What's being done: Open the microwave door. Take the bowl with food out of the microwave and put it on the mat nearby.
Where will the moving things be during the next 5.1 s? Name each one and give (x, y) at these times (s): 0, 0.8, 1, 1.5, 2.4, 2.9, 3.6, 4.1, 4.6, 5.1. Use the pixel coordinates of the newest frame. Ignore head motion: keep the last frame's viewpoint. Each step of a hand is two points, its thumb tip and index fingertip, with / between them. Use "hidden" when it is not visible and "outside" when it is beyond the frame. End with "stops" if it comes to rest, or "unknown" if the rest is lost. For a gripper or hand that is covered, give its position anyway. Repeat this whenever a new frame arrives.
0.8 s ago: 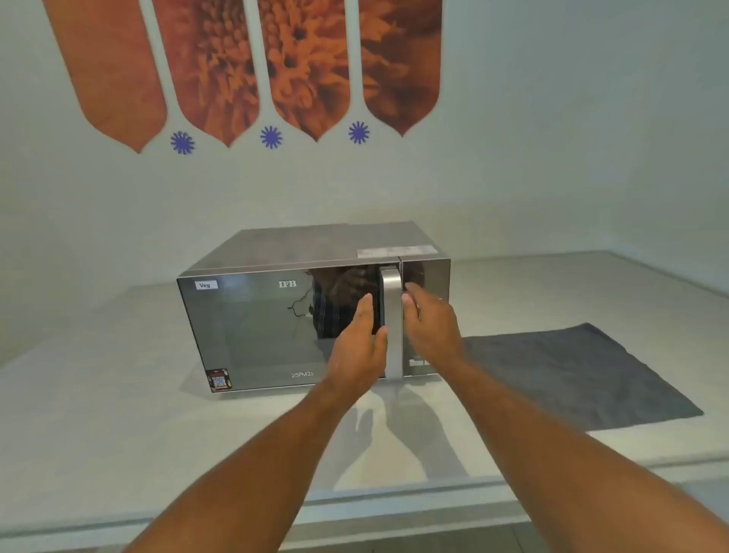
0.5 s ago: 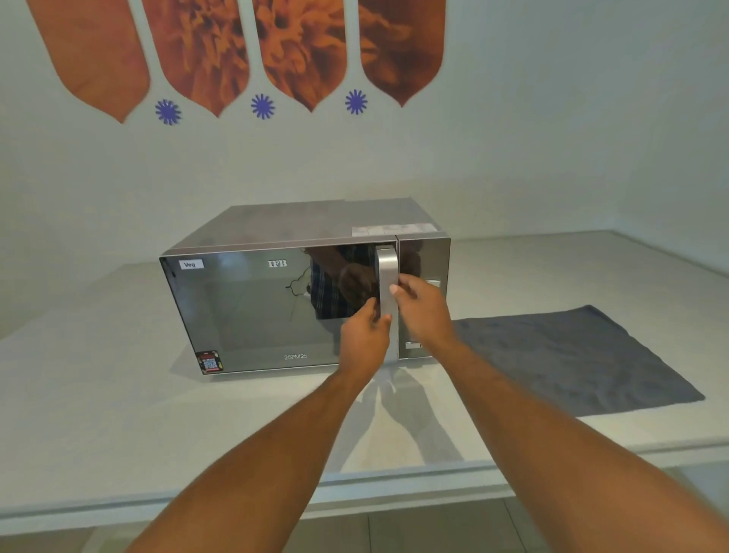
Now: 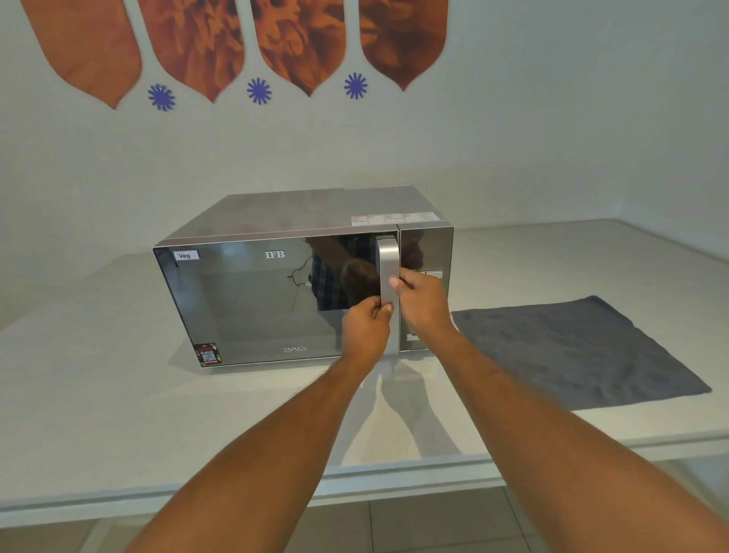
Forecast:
microwave door with silver handle: (285, 299) (257, 336) (236, 354) (190, 377) (104, 387) stops
glass bowl with orange food: hidden hidden hidden (300, 285) (300, 285) (300, 285) (305, 286) (307, 297) (383, 352) (516, 354)
left hand: (389, 300)/(390, 303) (372, 380)/(345, 349) (410, 445)/(413, 416) (349, 456)/(291, 390) (288, 309)/(286, 297) (281, 291)/(268, 278) (284, 286)/(290, 285) (283, 302)/(289, 284) (360, 363)/(366, 341) (490, 365)/(506, 345)
right hand: (393, 276)/(388, 274) (384, 315)/(377, 294) (364, 335)/(359, 318) (323, 327)/(314, 337) (332, 290)/(335, 282) (329, 284)/(322, 280) (321, 277)/(311, 283) (333, 289)/(330, 283) (417, 348)/(407, 332) (554, 354)/(530, 353)

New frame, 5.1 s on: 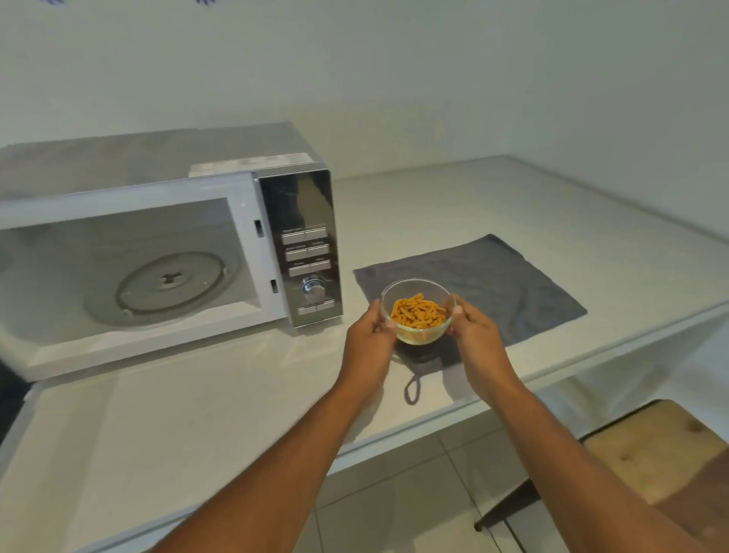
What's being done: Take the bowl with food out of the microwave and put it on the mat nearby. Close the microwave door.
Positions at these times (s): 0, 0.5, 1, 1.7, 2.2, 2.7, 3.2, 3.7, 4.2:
microwave door with silver handle: (10, 396) (10, 396) (10, 396) (10, 396) hidden outside outside (27, 356) (83, 305)
glass bowl with orange food: (417, 312) (433, 286) stops
left hand: (391, 330)/(406, 305) (411, 293)/(423, 279) (386, 294)/(384, 285) outside outside outside outside (203, 390)/(229, 379) (253, 305)/(259, 301)
right hand: (454, 306)/(432, 308) (465, 282)/(445, 286) (461, 267)/(451, 264) (32, 450)/(17, 442) unknown

